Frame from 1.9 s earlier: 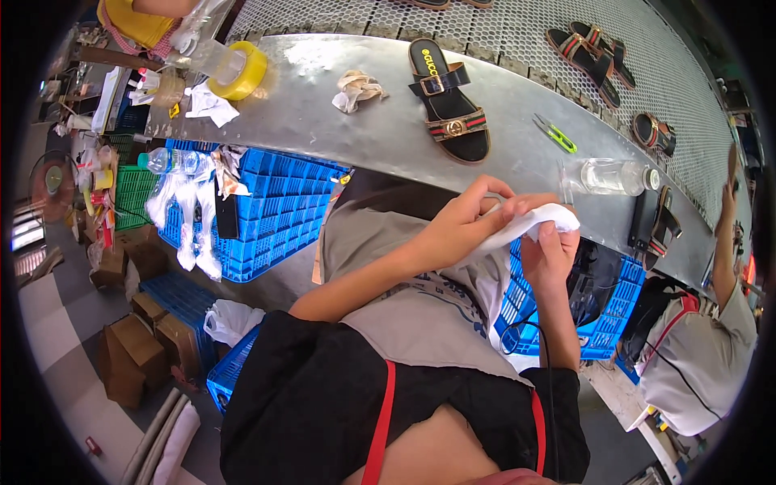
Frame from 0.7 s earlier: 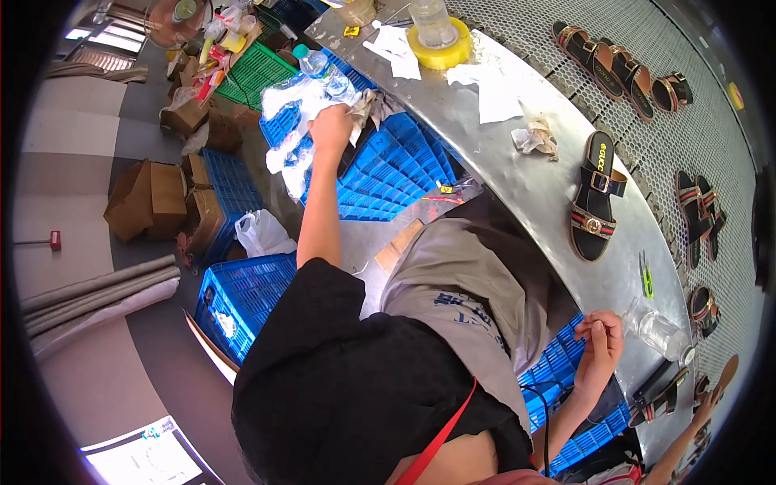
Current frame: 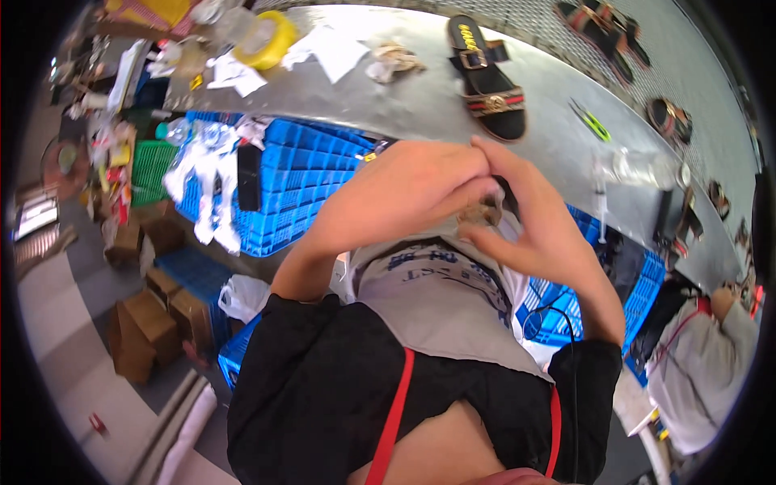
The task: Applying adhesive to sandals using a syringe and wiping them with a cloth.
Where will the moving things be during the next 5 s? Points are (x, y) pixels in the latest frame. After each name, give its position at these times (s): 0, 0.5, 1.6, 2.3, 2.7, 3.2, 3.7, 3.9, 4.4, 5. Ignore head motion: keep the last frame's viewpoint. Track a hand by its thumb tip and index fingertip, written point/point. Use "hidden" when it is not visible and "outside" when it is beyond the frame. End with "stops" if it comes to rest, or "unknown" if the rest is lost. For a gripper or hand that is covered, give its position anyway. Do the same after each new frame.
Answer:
stained wiping cloth: (483, 211) (524, 221) (646, 326) (584, 275) (527, 223) (528, 235) (487, 225) (477, 226) (486, 226) (492, 222)
black vented device with cable: hidden hidden (641, 281) (641, 281) (641, 281) (644, 286) (654, 304) (646, 300) (645, 291) (651, 270)
left hand: (476, 190)/(476, 181) (527, 151)/(503, 163) (540, 192)/(543, 192) (593, 285)/(613, 261) (529, 230)/(540, 220) (530, 235)/(537, 227) (487, 229)/(494, 220) (476, 230)/(481, 222) (482, 231)/(483, 226) (489, 231)/(492, 224)
right hand: (487, 208)/(483, 141) (547, 188)/(536, 180) (707, 307)/(696, 295) (609, 285)/(618, 267) (594, 289)/(630, 282) (606, 305)/(639, 306) (633, 333)/(671, 355) (624, 320)/(659, 340) (619, 323)/(649, 340) (622, 289)/(642, 291)

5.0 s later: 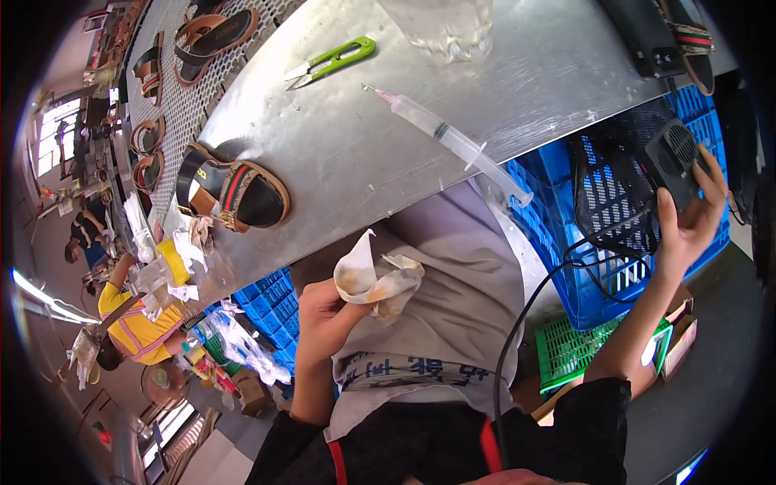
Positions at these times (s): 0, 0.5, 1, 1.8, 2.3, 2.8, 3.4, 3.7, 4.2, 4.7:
stained wiping cloth: (377, 280) (376, 275) (400, 279) (434, 283) (481, 292) (479, 305) (542, 316) (554, 141) outside outside
black vented device with cable: (677, 158) (665, 161) (660, 133) (662, 141) (662, 141) (662, 141) (662, 141) hidden hidden hidden
clear bottle with white cap: (444, 24) (444, 24) (444, 24) (444, 24) (444, 24) (444, 24) (444, 24) (444, 24) (444, 24) outside
left hand: (372, 298)/(376, 284) (368, 291)/(376, 276) (388, 299)/(395, 284) (418, 313)/(428, 285) (467, 317)/(486, 286) (424, 274)/(446, 213) (444, 201)/(422, 156) (559, 266)/(585, 249) (454, 290)/(493, 289) (399, 270)/(420, 255)
right hand: (660, 183)/(693, 161) (646, 174)/(677, 126) (640, 139)/(677, 104) (680, 190)/(676, 176) (507, 326)/(507, 257) (498, 304)/(507, 263) (594, 297)/(535, 252) (564, 173)/(521, 77) outside outside

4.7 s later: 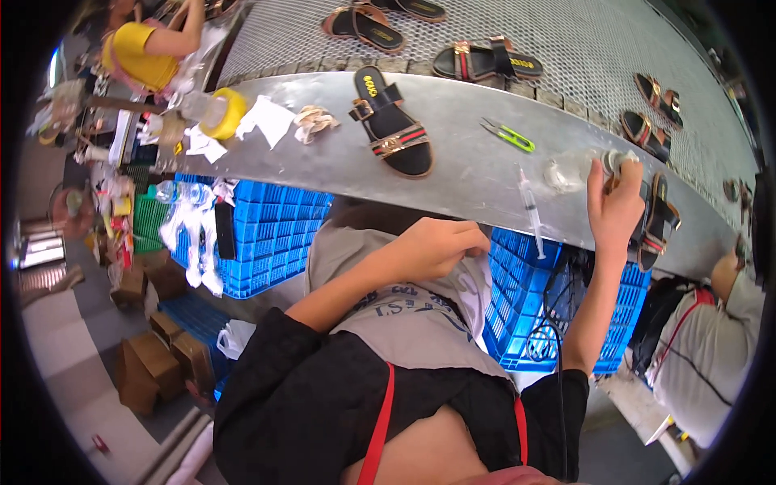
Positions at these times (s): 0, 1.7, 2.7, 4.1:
stained wiping cloth: (623, 165) (530, 392) (464, 212) (475, 216)
black sandal with buckle and striped strap: (392, 122) (393, 123) (408, 160) (413, 157)
clear bottle with white cap: (582, 170) (598, 182) stops
left hand: (459, 252)/(483, 250) (401, 174)/(431, 140) (431, 219)/(454, 174) (436, 220)/(442, 204)
right hand: (593, 164)/(612, 162) (561, 393)/(561, 377) (464, 212)/(472, 195) (470, 215)/(477, 200)

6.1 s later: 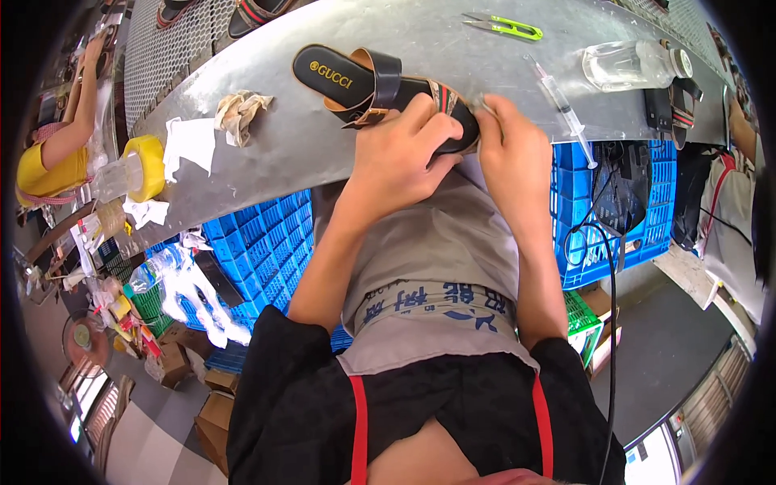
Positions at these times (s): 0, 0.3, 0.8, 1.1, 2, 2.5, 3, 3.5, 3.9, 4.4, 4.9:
stained wiping cloth: (484, 107) (494, 142) (494, 151) (488, 140) (486, 136) (487, 131) (484, 137) (484, 174) (494, 118) (491, 116) (497, 126)
right hand: (489, 119)/(490, 112) (496, 150)/(498, 139) (496, 181)/(490, 150) (493, 170)/(487, 141) (504, 179)/(486, 141) (504, 168)/(486, 132) (499, 183)/(486, 142) (500, 203)/(488, 169) (491, 128)/(494, 112) (486, 122)/(485, 110) (493, 132)/(494, 122)

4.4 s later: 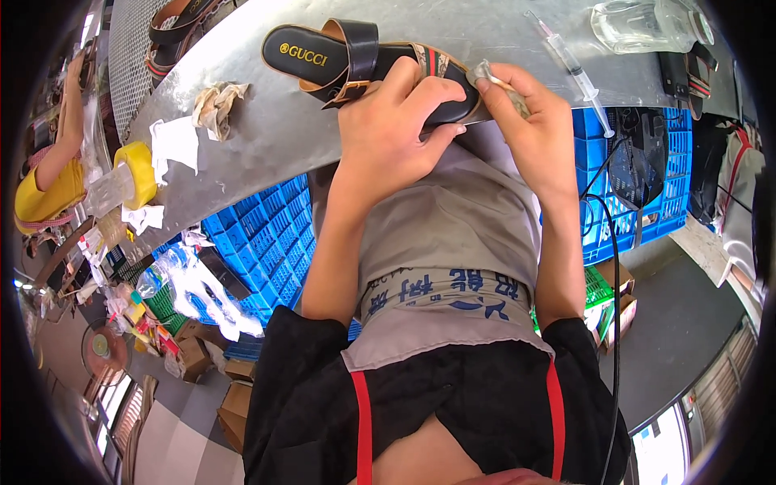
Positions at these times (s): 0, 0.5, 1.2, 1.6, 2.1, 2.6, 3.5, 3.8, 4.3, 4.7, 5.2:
stained wiping cloth: (491, 80) (499, 90) (505, 88) (490, 108) (462, 58) (490, 120) (481, 204) (309, 221) (280, 238) (201, 233) (192, 247)
left hand: (452, 126)/(451, 96) (451, 127)/(454, 95) (454, 126)/(454, 97) (454, 128)/(456, 101) (456, 128)/(438, 122) (452, 127)/(436, 115) (457, 207)/(456, 188) (294, 221)/(293, 212) (266, 239)/(265, 231) (190, 241)/(185, 239) (278, 226)/(278, 218)
right hand: (486, 87)/(484, 74) (496, 98)/(496, 86) (506, 104)/(509, 83) (507, 152)/(491, 112) (498, 105)/(472, 65) (511, 162)/(488, 125) (487, 185)/(502, 153) (459, 183)/(457, 149) (440, 180)/(435, 180) (444, 166)/(438, 165) (480, 150)/(477, 134)

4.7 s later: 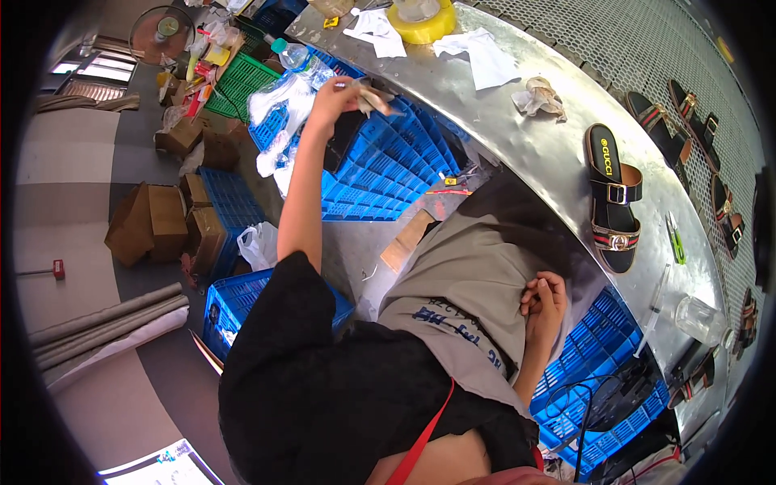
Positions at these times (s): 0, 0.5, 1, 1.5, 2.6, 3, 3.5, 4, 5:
clear plastic syringe: (654, 312) (654, 312) (660, 293) (651, 325) (540, 129) (539, 136) (542, 181) (602, 333) (617, 310)
crumpled brownish rag: (540, 99) (540, 99) (540, 99) (540, 99) (540, 99) (539, 111) (549, 151) (671, 277) (675, 258)
left hand: (355, 90)/(350, 83) (448, 177)/(456, 175) (539, 268)/(555, 272) (546, 274)/(563, 279) (483, 245)/(498, 243) (510, 114)/(531, 92) (518, 143)/(550, 144) (669, 262)/(677, 271) (626, 247)/(641, 238)
right hand: (544, 280)/(541, 276) (595, 293)/(604, 284) (653, 311)/(663, 308) (636, 334)/(648, 329) (537, 148)/(548, 131) (537, 164)/(548, 143) (542, 226)/(558, 196) (582, 342)/(607, 335) (604, 314)/(628, 308)

